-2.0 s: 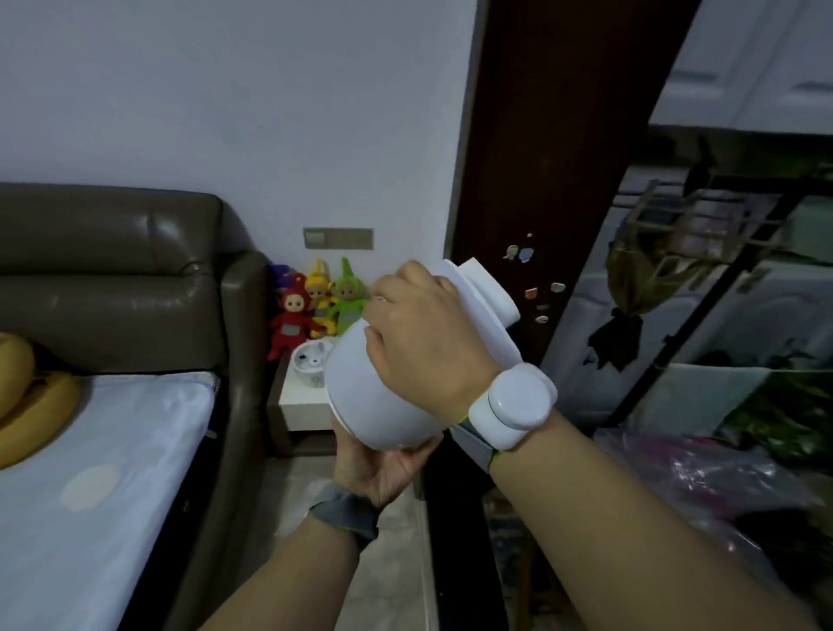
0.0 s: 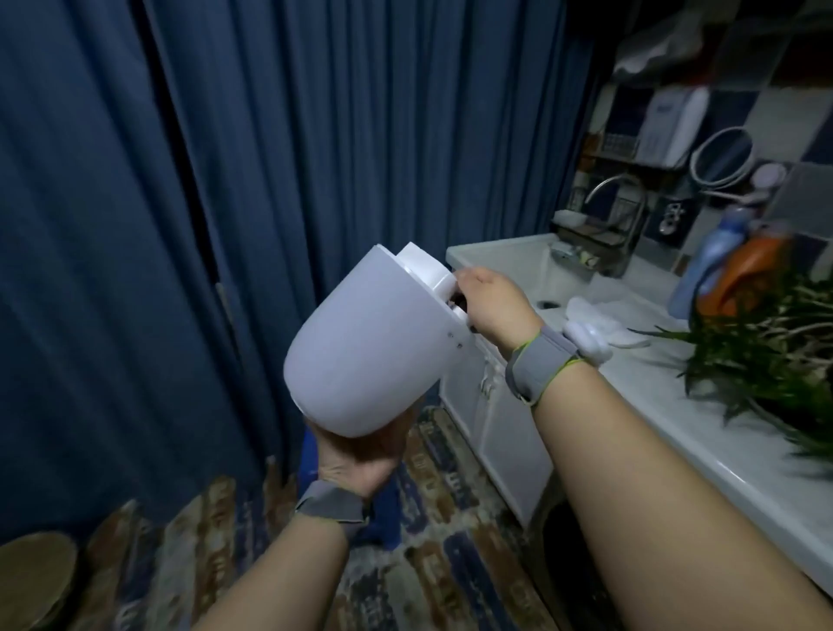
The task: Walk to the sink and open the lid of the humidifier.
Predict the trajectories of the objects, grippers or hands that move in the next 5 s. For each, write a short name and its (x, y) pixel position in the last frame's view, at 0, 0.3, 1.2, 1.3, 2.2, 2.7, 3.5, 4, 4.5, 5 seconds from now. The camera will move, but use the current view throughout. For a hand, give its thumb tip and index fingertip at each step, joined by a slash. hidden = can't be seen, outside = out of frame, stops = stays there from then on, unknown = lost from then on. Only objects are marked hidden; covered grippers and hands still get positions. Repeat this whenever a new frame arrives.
white humidifier water tank: (375, 338) (446, 272) (537, 205) (541, 201) (537, 217) (542, 214) (544, 221) (545, 222) (544, 225) (544, 234)
small black tank cap: hidden hidden hidden hidden hidden hidden (575, 209) (576, 213) (577, 218) (578, 227)
left hand: (327, 373)/(395, 360) (403, 296)/(459, 304) (504, 198)/(522, 213) (518, 195)/(524, 214) (517, 212)/(528, 224) (520, 213)/(536, 226) (522, 216)/(536, 229) (521, 219)/(535, 230) stops
right hand: (463, 275)/(447, 291) (506, 252)/(507, 256) (571, 197)/(574, 203) (575, 186)/(577, 199) (568, 205)/(568, 219) (566, 195)/(574, 202) (571, 211)/(579, 208) (572, 203)/(580, 214) (572, 213)/(576, 217) (583, 213)/(589, 211)

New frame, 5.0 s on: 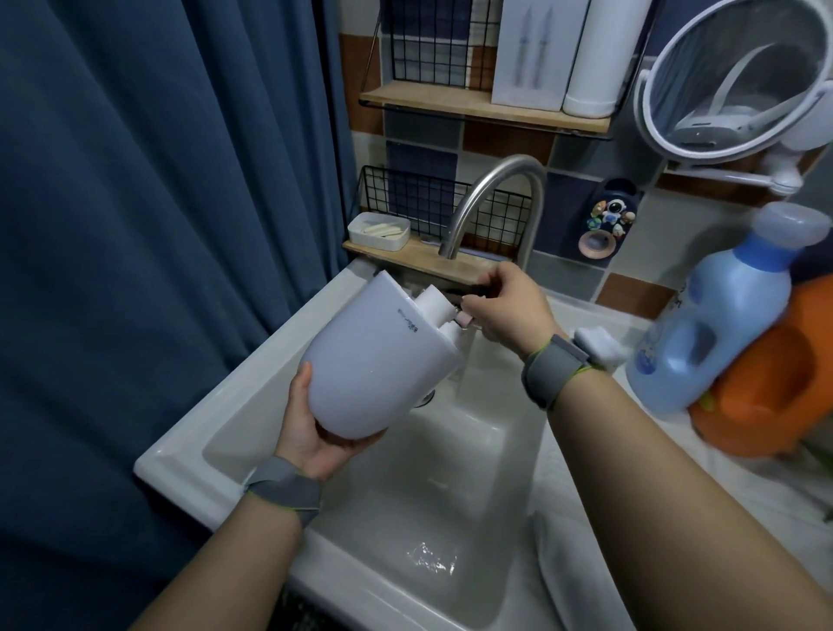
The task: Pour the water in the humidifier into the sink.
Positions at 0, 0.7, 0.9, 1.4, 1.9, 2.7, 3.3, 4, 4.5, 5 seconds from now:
white humidifier water tank: (379, 355) (393, 371) (396, 370) (410, 371) (437, 393) (484, 408) (481, 413) (474, 434) (477, 440) (480, 439)
small black tank cap: (459, 330) (466, 340) (470, 349) (474, 389) (502, 379) (584, 407) (578, 428) (582, 436) (586, 443) (586, 443)
white towel: (575, 572) (575, 572) (575, 572) (575, 572) (575, 572) (575, 572) (575, 572) (575, 572) (575, 572) (613, 607)
left hand: (313, 360)/(348, 361) (364, 351)/(340, 344) (378, 346)/(330, 332) (421, 352)/(358, 299) (461, 382)/(407, 311) (515, 411)/(475, 328) (511, 417)/(472, 335) (508, 440)/(471, 351) (511, 451)/(478, 361) (514, 450)/(477, 359)
right hand: (463, 300)/(475, 290) (462, 314)/(469, 334) (470, 325)/(474, 344) (474, 371)/(467, 398) (491, 383)/(500, 382) (592, 408)/(586, 395) (586, 432)/(585, 413) (546, 430)/(543, 413) (547, 477)/(541, 481) (551, 511)/(565, 522)

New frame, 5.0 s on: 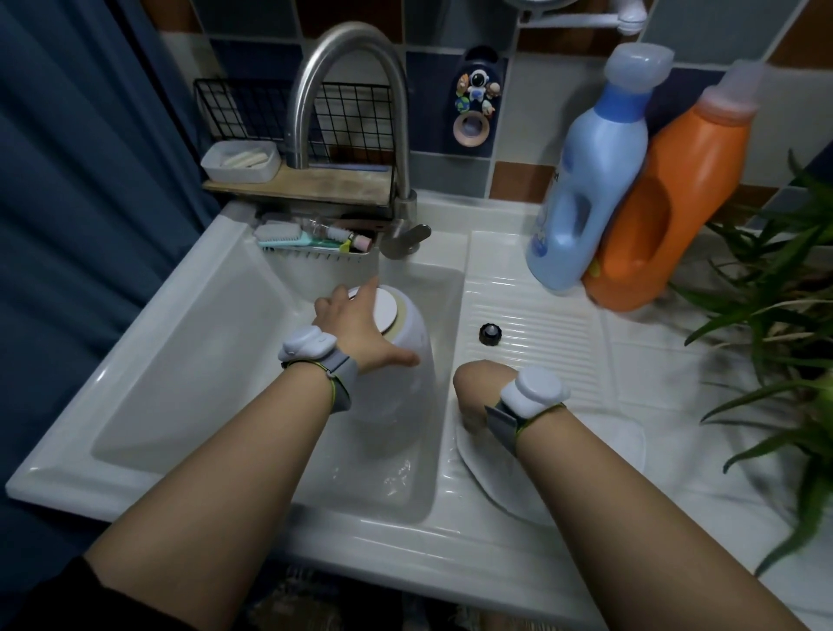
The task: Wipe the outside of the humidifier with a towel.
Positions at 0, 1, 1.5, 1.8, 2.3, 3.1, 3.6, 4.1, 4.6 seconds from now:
white humidifier water tank: (389, 356) (368, 343) (357, 337) (353, 331) (349, 333) (332, 334) (323, 339) (314, 344) (321, 340)
white towel: (531, 466) (461, 372) (440, 345) (442, 338) (424, 329) (372, 332) (354, 289) (364, 278) (333, 266)
left hand: (421, 358)/(373, 279) (394, 319)/(330, 264) (383, 312)/(316, 258) (377, 315)/(312, 253) (381, 324)/(324, 255) (350, 304)/(302, 247) (346, 329)/(297, 245) (324, 365)/(324, 246) (336, 328)/(277, 247)
right hand: (468, 403)/(479, 408) (470, 295)/(473, 300) (443, 303)/(439, 295) (443, 280)/(443, 283) (409, 278)/(414, 275) (362, 308)/(360, 287) (349, 273)/(343, 248) (350, 253)/(343, 257) (343, 259)/(324, 259)

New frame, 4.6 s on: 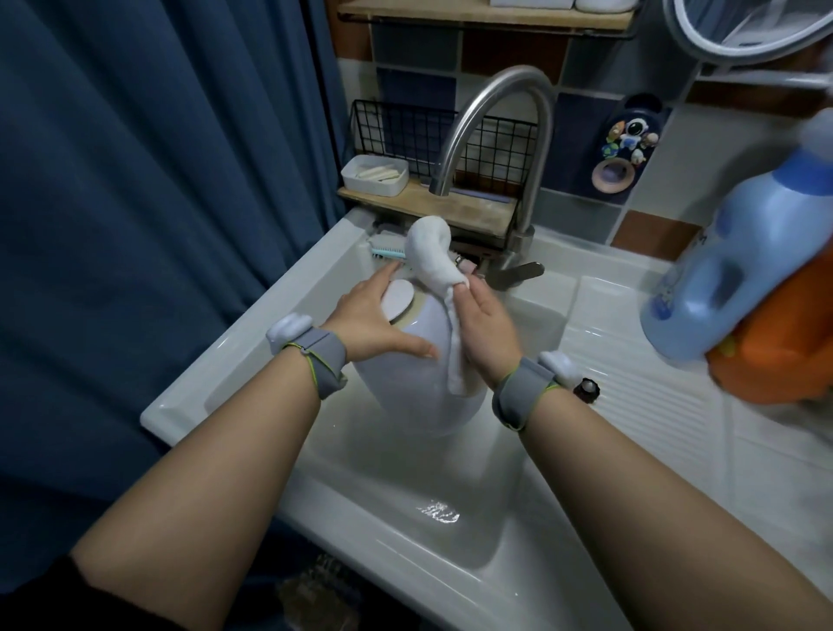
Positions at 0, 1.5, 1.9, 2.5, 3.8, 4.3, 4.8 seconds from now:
white humidifier water tank: (419, 358) (429, 304) (428, 307) (423, 301) (436, 337) (432, 349) (426, 341)
white towel: (445, 289) hidden (446, 382) (434, 375) (438, 224) (439, 230) (430, 256)
left hand: (439, 351)/(397, 261) (372, 280)/(398, 309) (359, 292)/(395, 323) (369, 277)/(401, 306) (428, 350)/(422, 218) (434, 381)/(461, 225) (419, 345)/(384, 223)

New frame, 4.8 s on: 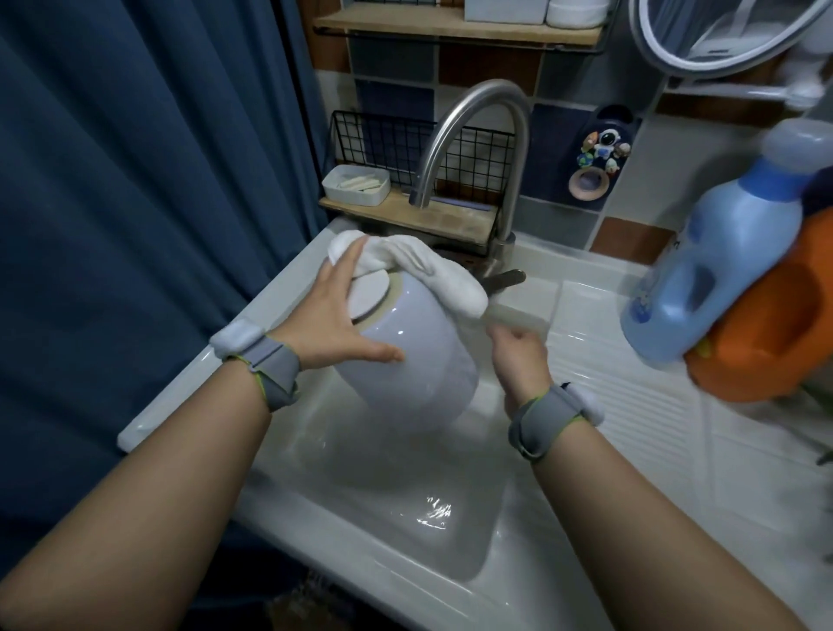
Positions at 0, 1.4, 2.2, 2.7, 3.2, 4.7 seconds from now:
white humidifier water tank: (409, 351) (405, 357) (399, 351) (395, 357) (427, 324) (435, 311)
white towel: (410, 267) (329, 231) (394, 263) (380, 282) (262, 183) (369, 285)
left hand: (402, 356)/(363, 234) (322, 224)/(293, 217) (431, 312)/(433, 247) (421, 278)/(415, 262) (251, 171)/(265, 157) (405, 357)/(414, 292)
right hand: (488, 322)/(490, 331) (442, 348)/(426, 350) (446, 340)/(416, 348) (464, 342)/(423, 350) (454, 327)/(424, 334) (429, 345)/(409, 351)

